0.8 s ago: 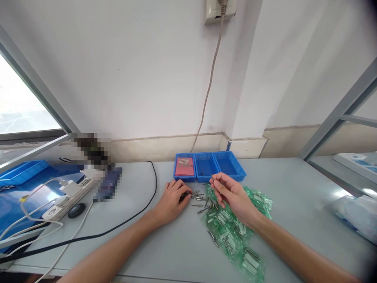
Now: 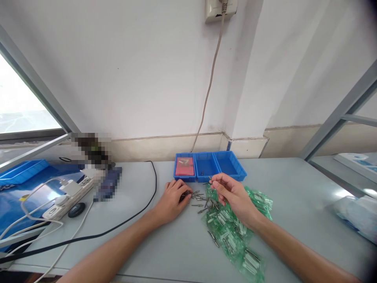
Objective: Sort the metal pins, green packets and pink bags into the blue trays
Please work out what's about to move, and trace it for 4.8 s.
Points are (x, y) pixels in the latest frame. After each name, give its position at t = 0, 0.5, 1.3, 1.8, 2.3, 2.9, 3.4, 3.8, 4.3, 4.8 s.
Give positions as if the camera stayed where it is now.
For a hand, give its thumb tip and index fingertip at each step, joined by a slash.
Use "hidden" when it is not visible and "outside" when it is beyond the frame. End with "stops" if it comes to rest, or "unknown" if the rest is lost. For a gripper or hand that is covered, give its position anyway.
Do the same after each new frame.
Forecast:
small metal pin: (211, 181) (210, 181) (210, 182) (210, 180) (211, 180) (209, 181) (210, 178) (207, 172) (210, 167) (211, 172)
right hand: (213, 180)/(212, 184) (213, 182)/(212, 189) (211, 184)/(211, 188) (212, 180)/(210, 187) (212, 180)/(213, 185) (212, 180)/(210, 186) (213, 177)/(210, 184) (208, 172)/(207, 177) (211, 168)/(208, 171) (213, 172)/(211, 173)

